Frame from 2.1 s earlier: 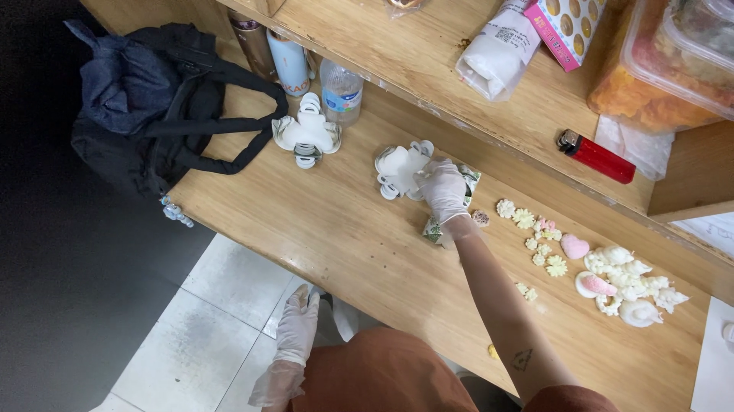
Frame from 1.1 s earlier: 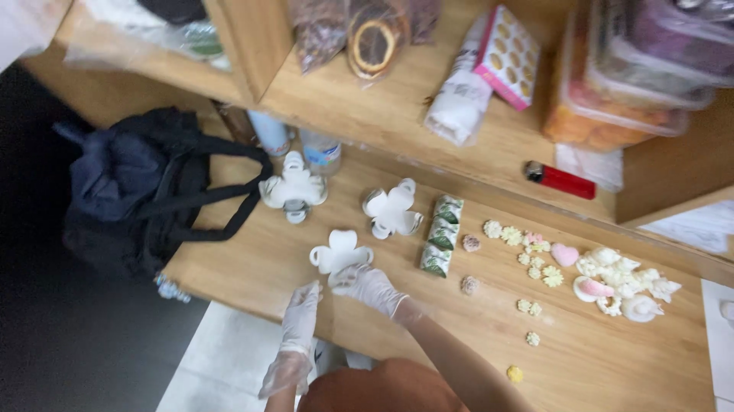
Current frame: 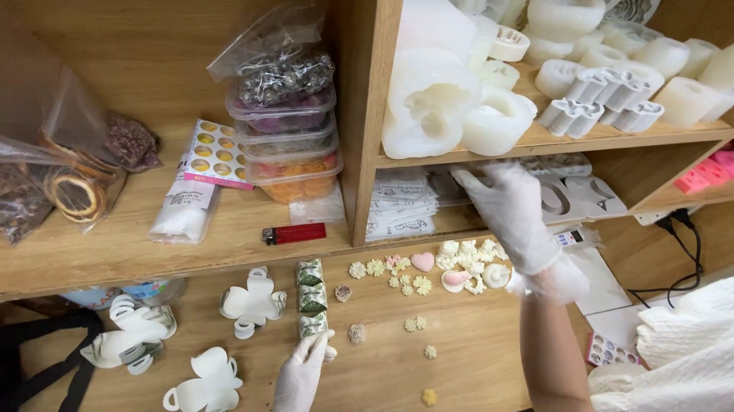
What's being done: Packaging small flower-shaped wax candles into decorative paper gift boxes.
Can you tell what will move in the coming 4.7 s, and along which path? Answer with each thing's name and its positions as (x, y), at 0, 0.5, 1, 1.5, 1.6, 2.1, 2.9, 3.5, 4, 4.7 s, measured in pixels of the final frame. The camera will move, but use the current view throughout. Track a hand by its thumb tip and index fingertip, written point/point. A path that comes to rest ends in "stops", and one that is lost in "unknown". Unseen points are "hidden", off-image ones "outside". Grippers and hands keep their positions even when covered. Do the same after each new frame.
small printed plastic bag: hidden hidden hidden hidden hidden (475, 267) (256, 379) outside outside outside
left hand: (325, 342)/(331, 336) (327, 358)/(334, 353) (337, 358)/(345, 352) (331, 365)/(339, 357) (331, 364)/(338, 357) (335, 353)/(333, 337) (239, 389)/(248, 367) outside outside (224, 402)/(237, 408)
right hand: (459, 182)/(472, 175) (432, 153)/(433, 114) (431, 156)/(435, 114) (440, 153)/(447, 114) (442, 151)/(449, 115) (483, 280)/(496, 274) (291, 378)/(293, 349) outside/(220, 411) (262, 407)/(258, 396) outside/(261, 401)

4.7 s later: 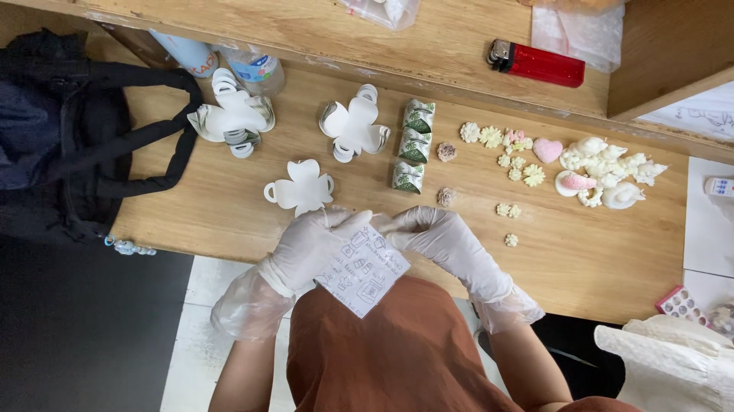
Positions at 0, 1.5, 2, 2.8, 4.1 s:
small printed plastic bag: (361, 265) (394, 178) (372, 182) (407, 186) (400, 225)
left hand: (365, 220)/(372, 228) (391, 202)/(347, 157) (364, 194)/(344, 160) (400, 222)/(362, 188) (374, 198)/(385, 195)
right hand: (394, 241)/(389, 229) (388, 223)/(394, 214) (404, 210)/(404, 192) (421, 198)/(423, 193) (406, 230)/(412, 225)

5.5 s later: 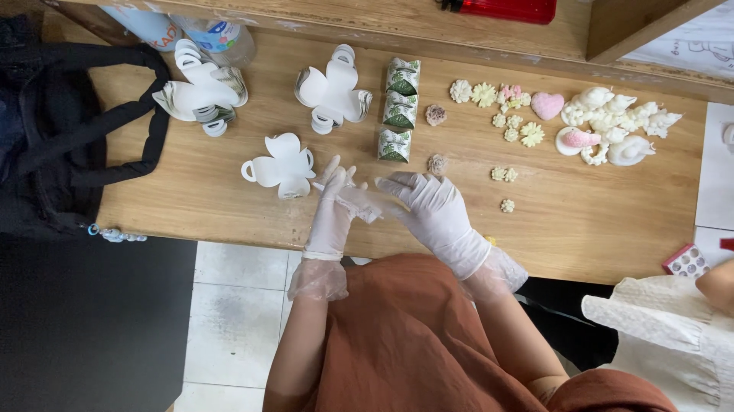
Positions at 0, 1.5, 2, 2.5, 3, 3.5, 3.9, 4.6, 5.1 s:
small printed plastic bag: (359, 203) (367, 209) (345, 205) (336, 202) (330, 181) (320, 175) (324, 170) (327, 164) (332, 161)
mauve flower-shaped wax candle: (437, 164) (437, 164) (437, 164) (440, 169) (351, 227) (337, 196) (338, 191) (331, 173) (326, 176)
left hand: (339, 173)/(338, 155) (358, 178)/(363, 175) (326, 183)/(344, 186) (308, 185)/(331, 182) (293, 160)/(317, 150) (282, 155)/(309, 136) (289, 148)/(319, 131) (290, 142)/(322, 118) (288, 153)/(321, 106)
right hand: (388, 206)/(380, 183) (390, 197)/(389, 184) (428, 169)/(446, 153) (426, 175)/(447, 160) (348, 245)/(345, 213) (329, 216)/(338, 165) (334, 208)/(339, 166) (341, 197)/(347, 170) (343, 198)/(348, 166)

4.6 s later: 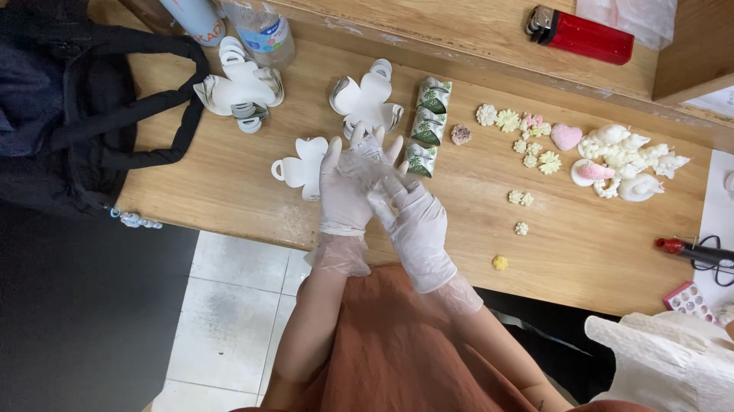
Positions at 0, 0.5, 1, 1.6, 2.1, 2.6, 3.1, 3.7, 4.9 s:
small printed plastic bag: (364, 166) (377, 162) (391, 176) (380, 212) (399, 200) (412, 221) (405, 229) (395, 244) (366, 239)
mauve flower-shaped wax candle: (372, 175) (374, 176) (376, 189) (378, 207) hidden hidden hidden hidden hidden
left hand: (332, 141)/(363, 121) (342, 150)/(372, 109) (361, 160)/(382, 113) (337, 177)/(377, 147) (351, 195)/(377, 169) (386, 215)/(393, 184) (375, 201)/(381, 168) (354, 207)/(373, 202) (327, 228)/(356, 225)
right hand: (373, 200)/(382, 174) (380, 200)/(391, 170) (378, 193)/(394, 169) (412, 233)/(423, 192) (432, 211)/(436, 203) (433, 205)/(435, 201) (432, 195)/(430, 188) (431, 224)/(422, 214) (385, 229)/(386, 234)

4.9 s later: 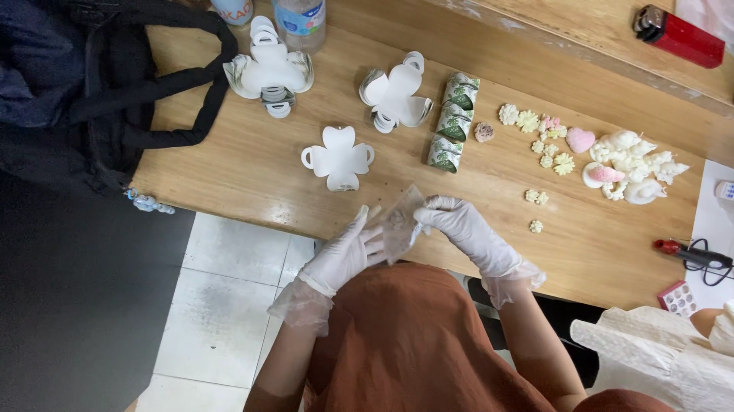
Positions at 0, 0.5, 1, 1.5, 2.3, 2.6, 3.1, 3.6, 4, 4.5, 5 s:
small printed plastic bag: (401, 225) (351, 197) (351, 199) (332, 169) (340, 165) (343, 159) (344, 155) (340, 150) hidden hidden hidden
left hand: (361, 212)/(384, 212) (348, 210)/(354, 204) (352, 211)/(358, 207) (317, 175)/(325, 176) (317, 169)/(296, 152) (318, 172)/(298, 155) (320, 166)/(295, 159) (334, 165)/(308, 140) (350, 174)/(330, 139) (344, 169)/(332, 146) (347, 169)/(329, 145)
right hand: (419, 216)/(418, 221) (389, 178)/(387, 178) (366, 187)/(371, 197) (339, 171)/(340, 173) (350, 162)/(346, 157) (362, 156)/(352, 151) (365, 160)/(382, 148) (352, 157)/(358, 151) (356, 173)/(350, 149) (338, 176)/(347, 152) (350, 160)/(362, 146)

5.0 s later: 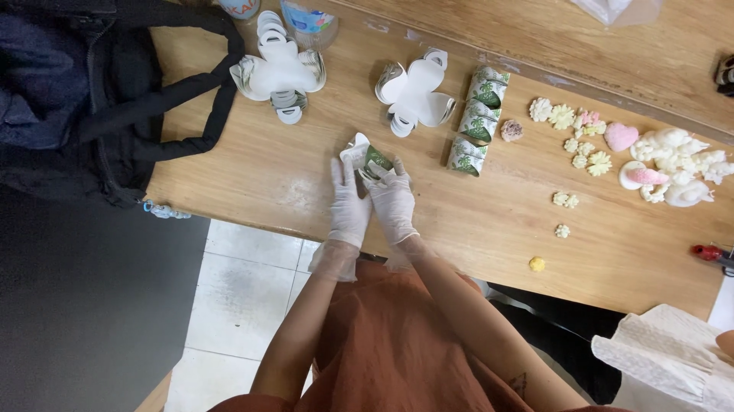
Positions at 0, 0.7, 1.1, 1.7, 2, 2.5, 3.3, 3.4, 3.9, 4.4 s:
leaf-patterned folding paper gift box: (369, 164) (366, 168) (365, 170) (374, 170) (374, 166) (383, 168) (387, 189) (388, 186) (382, 176) (384, 165)
left hand: (368, 182)/(348, 157) (361, 180)/(355, 142) (359, 177)/(356, 149) (367, 182)/(361, 151) (367, 174)/(361, 157) (371, 171)/(368, 164) (386, 177)/(393, 158) (371, 169)/(370, 153) (349, 187)/(358, 187) (381, 178)/(367, 160)
right hand: (371, 173)/(384, 155) (372, 176)/(380, 158) (368, 180)/(371, 165) (372, 176)/(374, 162) (371, 176)/(372, 158) (379, 170)/(377, 156) (412, 189)/(411, 169) (418, 179)/(405, 149) (383, 191)/(393, 155) (387, 184)/(404, 151)

